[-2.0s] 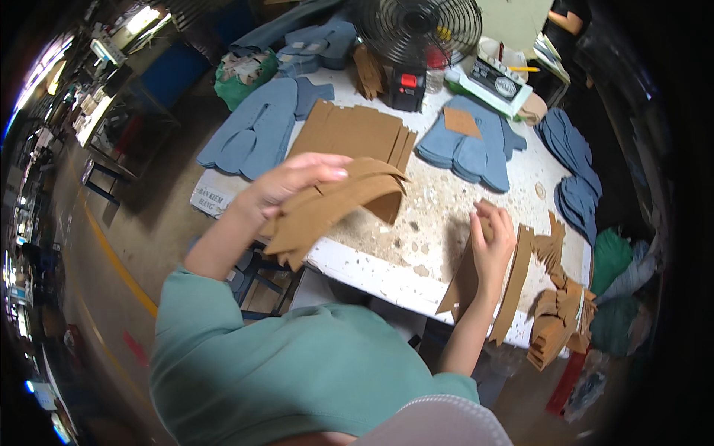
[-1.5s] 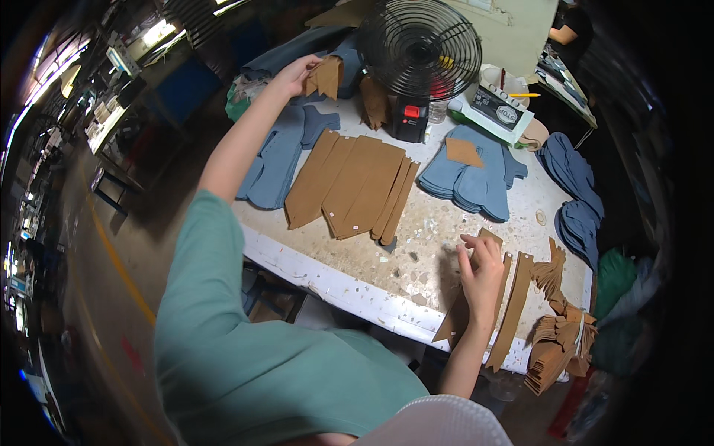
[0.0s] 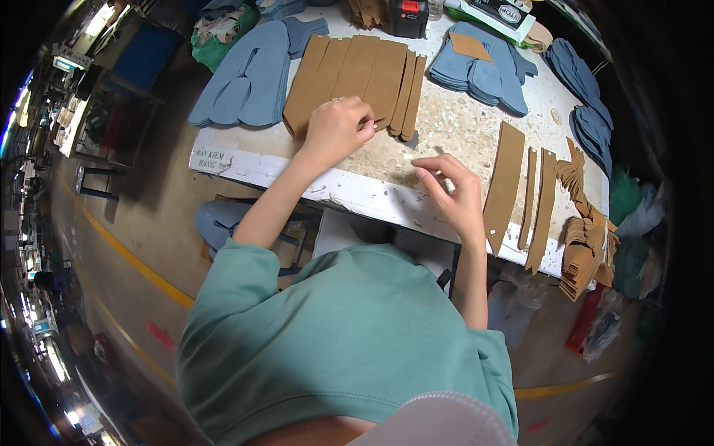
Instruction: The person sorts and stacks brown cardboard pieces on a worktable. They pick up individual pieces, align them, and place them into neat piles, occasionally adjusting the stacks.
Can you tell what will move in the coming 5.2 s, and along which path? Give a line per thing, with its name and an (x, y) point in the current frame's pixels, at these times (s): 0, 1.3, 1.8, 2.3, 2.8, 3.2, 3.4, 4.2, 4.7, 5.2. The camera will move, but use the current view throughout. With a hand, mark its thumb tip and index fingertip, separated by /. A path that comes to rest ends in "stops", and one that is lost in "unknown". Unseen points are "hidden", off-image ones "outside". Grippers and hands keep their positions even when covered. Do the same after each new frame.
wide brown pointed piece: (385, 80) (470, 153) (468, 151) (468, 165) (468, 163) (457, 170) (453, 171) (444, 163) (450, 168) (450, 168)
wide brown pointed piece: (356, 72) (360, 75) (362, 141) (423, 103) (447, 155) (431, 160) (428, 164) (424, 151) stops
medium brown notched strip: (329, 72) (329, 72) (329, 72) (329, 72) (329, 72) (329, 72) (329, 72) (322, 80) (323, 89) (354, 153)
left hand: (369, 124)/(366, 120) (348, 119)/(345, 114) (352, 145)/(339, 140) (409, 83)/(415, 54) (420, 178)/(430, 152) (401, 197)/(408, 166) (405, 196)/(412, 163) (317, 126)/(310, 116) (326, 144)/(323, 140) (297, 98)/(282, 91)
right hand: (421, 170)/(419, 164) (481, 176)/(487, 150) (471, 183)/(478, 153) (474, 200)/(477, 172) (469, 198)/(478, 164) (461, 206)/(469, 170) (456, 209)/(463, 172) (436, 178)/(440, 160) (399, 167)/(394, 144) (368, 186)/(360, 153)

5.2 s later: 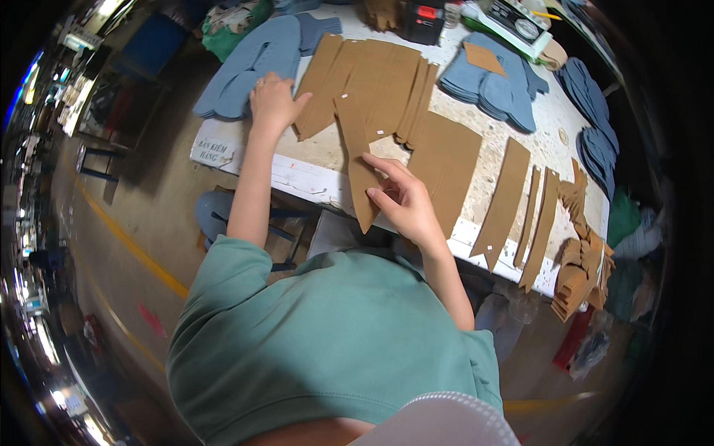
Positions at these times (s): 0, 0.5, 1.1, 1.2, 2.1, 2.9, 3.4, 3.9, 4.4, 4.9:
medium brown notched strip: (358, 159) (519, 199) (481, 192) (482, 193) (462, 199) (467, 209) stops
medium brown notched strip: (317, 76) (319, 78) (408, 105) (450, 106) (445, 189) (456, 202) stops
thin brown strip: (424, 100) (424, 100) (424, 100) (424, 100) (424, 100) (429, 98) (431, 190) (425, 200) (437, 188) (434, 181)
thin brown strip: (413, 98) (413, 98) (413, 98) (413, 98) (413, 98) (420, 92) (420, 187) (413, 197) (421, 187) (421, 186)
left hand: (305, 96)/(290, 87) (300, 88)/(292, 85) (394, 64)/(404, 45) (432, 82)/(442, 58) (396, 218)/(402, 209) (415, 127)/(413, 121) (400, 253)/(405, 245) (421, 149)/(418, 137) (441, 127)/(444, 121) (449, 123)/(449, 118)
right hand: (370, 192)/(364, 157) (522, 192)/(534, 152) (472, 217)/(485, 192) (471, 216)/(485, 188) (447, 236)/(460, 207) (427, 138)/(431, 134) (422, 261)/(423, 254) (438, 153)/(446, 146) (457, 135)/(457, 128) (455, 132)/(456, 127)

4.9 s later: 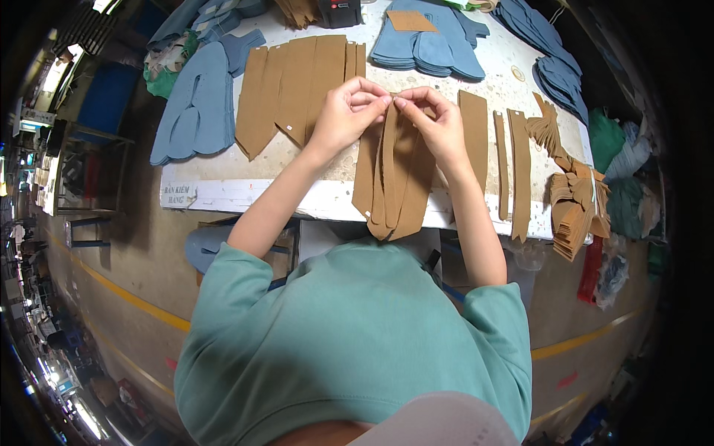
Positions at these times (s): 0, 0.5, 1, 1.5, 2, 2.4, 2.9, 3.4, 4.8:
medium brown notched strip: (418, 181) (418, 181) (418, 181) (418, 181) (418, 181) (422, 171) (460, 181) (411, 165) (549, 142)
medium brown notched strip: (405, 173) (405, 173) (405, 173) (405, 173) (405, 173) (402, 167) (399, 171) (399, 231) hidden
thin brown strip: (389, 159) (508, 107) (507, 162) stops
thin brown strip: (380, 167) (506, 110) (506, 165) hidden hidden hidden hidden hidden hidden
left hand: (388, 97)/(388, 92) (503, 116)/(505, 139) (512, 207)/(513, 220) (491, 258)/(491, 270) (375, 181)/(366, 169) (387, 198)/(376, 187) (377, 219)/(381, 192) (384, 215)/(394, 206) (396, 219)/(406, 215)
right hand: (397, 103)/(397, 98) (550, 77)/(546, 67) (504, 109)/(503, 104) (510, 139)/(520, 122) (475, 186)/(488, 166) (417, 196)/(423, 168) (469, 161)/(473, 120) (413, 199)/(420, 163) (551, 155)/(553, 129)

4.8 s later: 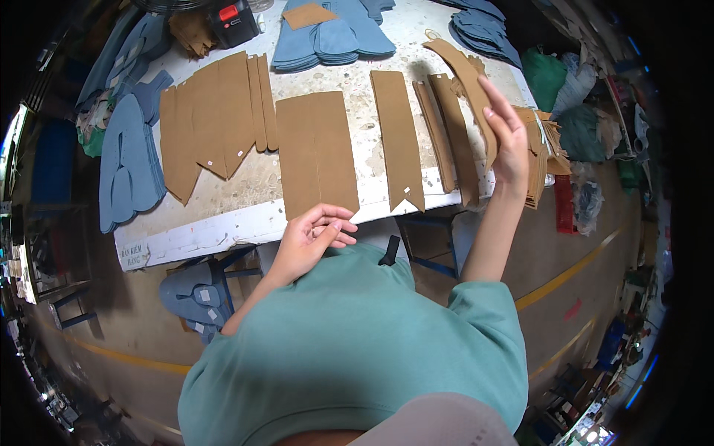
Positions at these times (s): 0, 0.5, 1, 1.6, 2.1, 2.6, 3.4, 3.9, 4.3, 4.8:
wide brown pointed piece: (334, 154) (334, 154) (334, 154) (334, 154) (334, 154) (335, 154) (304, 187) (330, 169) (392, 127) (394, 132)
wide brown pointed piece: (299, 158) (299, 158) (299, 158) (299, 158) (299, 158) (301, 163) (343, 253) hidden hidden hidden
medium brown notched strip: (477, 98) (458, 134) (458, 132) (452, 124) (457, 134) stops
left hand: (338, 222)/(347, 213) (336, 221)/(346, 214) (321, 216)/(331, 208) (249, 210)/(249, 194) (285, 196)/(274, 170) (307, 197)/(293, 172) (308, 219)/(320, 207) (341, 231)/(356, 228) (335, 225)/(349, 222) (334, 224)/(347, 221)
right hand: (484, 110)/(481, 83) (469, 152)/(468, 129) (462, 182)/(477, 156) (444, 104)/(457, 79) (352, 165)/(362, 124) (351, 175)/(351, 142) (326, 207)/(318, 173) (365, 173)/(343, 149) (408, 132)/(404, 102) (411, 134)/(411, 107)

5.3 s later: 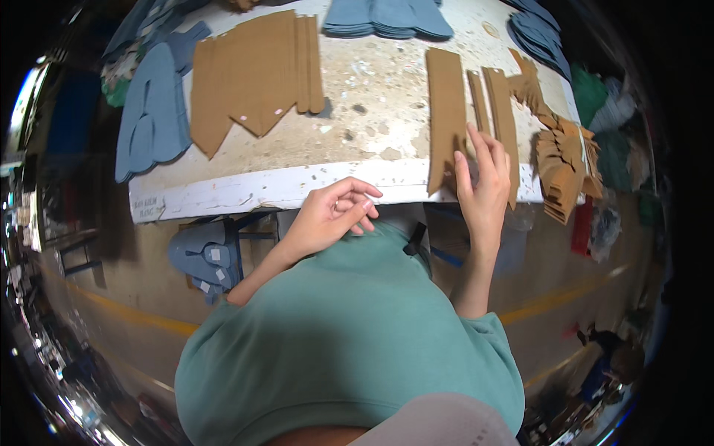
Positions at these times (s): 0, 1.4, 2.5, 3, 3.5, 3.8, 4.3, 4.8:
wide brown pointed piece: (279, 70) (299, 129) (398, 109) (398, 110) (397, 111) (398, 111) (396, 112) (379, 131)
wide brown pointed piece: (247, 74) (247, 74) (242, 95) (261, 148) (237, 152) (324, 62) (346, 111) (343, 134)
left hand: (367, 203)/(376, 197) (256, 146)/(252, 136) (245, 161)/(248, 152) (261, 164)/(243, 153) (229, 131)/(230, 101) (306, 64)/(317, 26) (339, 151)/(335, 119) (346, 187)/(338, 153)
right hand: (460, 158)/(474, 123) (317, 150)/(305, 113) (415, 141)/(412, 103) (413, 138)/(412, 106) (412, 137)/(410, 99) (409, 137)/(410, 100) (403, 143)/(412, 101) (395, 172)/(405, 123)

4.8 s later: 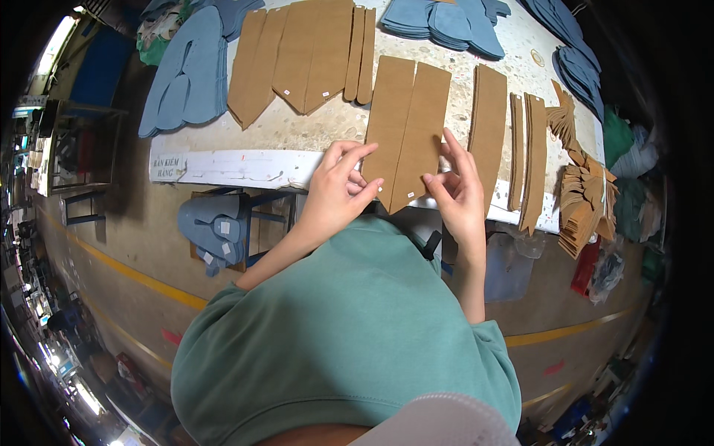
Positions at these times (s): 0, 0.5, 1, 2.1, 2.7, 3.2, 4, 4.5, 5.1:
medium brown notched strip: (262, 67) (262, 67) (257, 63) (326, 137) (477, 108) (451, 138) (451, 141) (456, 113) (456, 113)
medium brown notched strip: (243, 64) (243, 64) (243, 64) (243, 64) (246, 61) (402, 56) (425, 127) (427, 117) (427, 117)
left hand: (377, 183)/(376, 147) (361, 182)/(364, 161) (253, 109)/(239, 106) (245, 93)/(236, 93) (236, 67)/(231, 65) (381, 19)/outside (409, 188)/(416, 155) (357, 121)/(360, 106) (345, 93)/(342, 86)
right hand: (427, 177)/(446, 131) (415, 135)/(431, 99) (398, 127)/(417, 95) (355, 151)/(342, 107) (476, 140)/(487, 101) (449, 188)/(453, 164) (446, 185)/(455, 154) (421, 159)/(421, 134) (386, 115)/(383, 95)

